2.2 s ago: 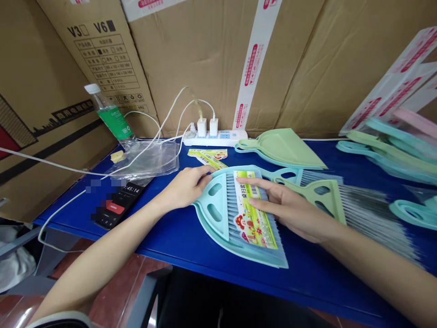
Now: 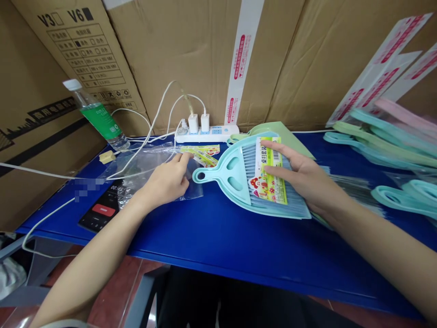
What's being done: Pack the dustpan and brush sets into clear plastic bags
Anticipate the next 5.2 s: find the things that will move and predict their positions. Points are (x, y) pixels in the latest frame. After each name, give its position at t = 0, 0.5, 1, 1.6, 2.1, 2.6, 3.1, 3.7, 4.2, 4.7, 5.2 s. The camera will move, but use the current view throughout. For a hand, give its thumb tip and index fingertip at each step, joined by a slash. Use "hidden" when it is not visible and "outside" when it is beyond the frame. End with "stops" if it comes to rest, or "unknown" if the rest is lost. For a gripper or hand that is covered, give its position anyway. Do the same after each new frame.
clear plastic bag: (160, 175) (162, 175) (174, 182) (172, 184) (188, 190) (201, 194) (202, 195) (207, 196) (211, 195) (216, 195) (219, 186)
left hand: (179, 178)/(189, 160) (178, 177)/(183, 155) (193, 180)/(197, 158) (186, 181)/(184, 156) (196, 180)/(202, 152) (188, 166)/(193, 157) (184, 167)/(183, 166) (181, 167)/(182, 152) (171, 168)/(179, 155) (173, 167)/(180, 153) (179, 172)/(189, 155)
right hand: (256, 166)/(252, 143) (252, 167)/(251, 146) (255, 165)/(254, 144) (256, 165)/(254, 148) (252, 169)/(247, 151) stops

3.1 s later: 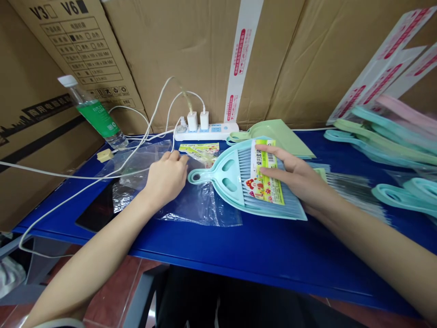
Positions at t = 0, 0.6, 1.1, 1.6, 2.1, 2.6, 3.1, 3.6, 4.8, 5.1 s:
light blue dustpan and brush set with label: (247, 179) (246, 179) (246, 179) (246, 180) (247, 179) (242, 185) (225, 187) (220, 186) (217, 185) (211, 186)
clear plastic bag: (201, 194) (206, 195) (210, 194) (215, 193) (218, 185) (218, 191) (218, 190) (218, 190) (220, 192) (220, 194)
left hand: (183, 166)/(182, 165) (180, 166)/(180, 150) (170, 167)/(178, 153) (171, 165)/(179, 151) (178, 170)/(188, 153) (183, 177)/(194, 163) (170, 171)/(182, 160) (168, 168)/(179, 158) (165, 167)/(176, 159) (158, 169)/(172, 167)
right hand: (253, 167)/(248, 148) (253, 168)/(247, 149) (253, 169)/(246, 149) (252, 169)/(245, 150) (252, 166)/(248, 148) (248, 174)/(242, 158) (242, 185)/(233, 169) (239, 190)/(227, 173) (240, 186)/(239, 168) (242, 186)/(240, 168)

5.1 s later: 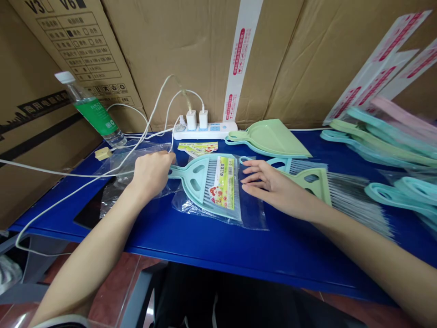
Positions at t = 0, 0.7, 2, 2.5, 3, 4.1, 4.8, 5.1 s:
light blue dustpan and brush set with label: (209, 184) (211, 192) (209, 198) (212, 198) (219, 201) (231, 189) (229, 182) (228, 181)
clear plastic bag: (218, 192) (218, 201) (216, 213) (219, 216) (225, 220) (234, 206) (233, 195) (231, 195)
left hand: (157, 167)/(171, 166) (162, 166)/(174, 168) (178, 161)/(187, 159) (165, 171)/(166, 168) (186, 175)/(182, 179) (219, 250)/(226, 208) (214, 215)/(222, 197) (217, 206)/(221, 203)
right hand: (239, 185)/(238, 167) (253, 175)/(240, 165) (260, 185)/(246, 186) (261, 190)/(236, 175) (271, 204)/(235, 181) (284, 209)/(256, 180) (271, 203)/(252, 175) (256, 205)/(249, 199)

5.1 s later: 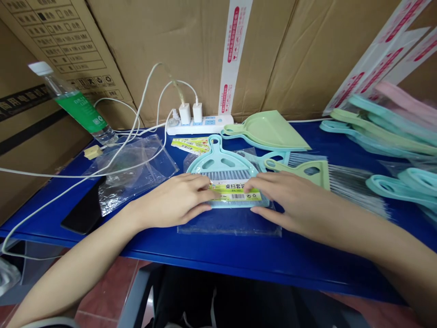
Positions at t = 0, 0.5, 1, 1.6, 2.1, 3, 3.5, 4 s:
left hand: (211, 205)/(216, 201) (205, 206)/(206, 207) (200, 205)/(198, 215) (193, 203)/(193, 212) (193, 204)/(192, 214) (187, 202)/(183, 210) (196, 200)/(188, 206) (185, 201)/(183, 197)
right hand: (253, 202)/(245, 197) (251, 199)/(250, 209) (263, 203)/(248, 211) (254, 201)/(249, 212) (247, 201)/(253, 216) (242, 199)/(253, 212) (230, 199)/(246, 204) (231, 202)/(248, 204)

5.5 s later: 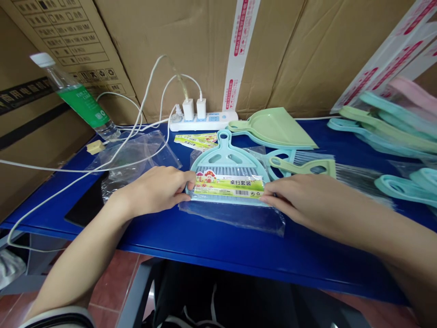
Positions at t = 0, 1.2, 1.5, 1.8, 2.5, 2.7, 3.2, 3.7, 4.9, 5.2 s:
clear plastic bag: (230, 190) (230, 190) (230, 190) (230, 190) (230, 189) (230, 189) (230, 190) (230, 190) (228, 176) (227, 175)
left hand: (183, 196)/(185, 194) (192, 198)/(185, 198) (190, 197)/(185, 195) (188, 196)/(184, 196) (188, 194)/(188, 203) (188, 194)/(188, 204) (185, 197)/(187, 206) (185, 198)/(188, 207) (192, 194)/(190, 198) (193, 195)/(190, 200)

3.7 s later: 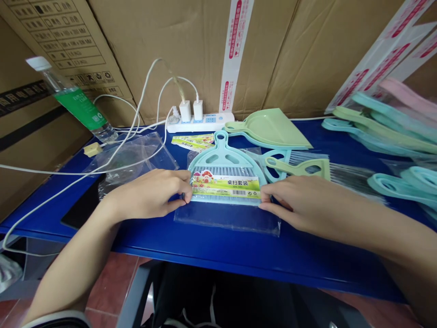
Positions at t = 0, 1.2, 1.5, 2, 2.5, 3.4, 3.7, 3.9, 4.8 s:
clear plastic bag: (227, 190) (225, 177) stops
left hand: (182, 199)/(185, 208) (189, 196)/(187, 200) (190, 197)/(187, 202) (189, 194)/(187, 203) (190, 196)/(187, 203) (193, 191)/(188, 198) (192, 192)/(189, 197) (190, 193)/(191, 196) (188, 194)/(192, 194)
right hand: (262, 201)/(274, 212) (267, 203)/(272, 210) (262, 197)/(267, 211) (263, 199)/(268, 209) (255, 195)/(262, 207) (256, 194)/(261, 198) (256, 193)/(255, 196) (257, 193)/(252, 193) (256, 191)/(250, 190)

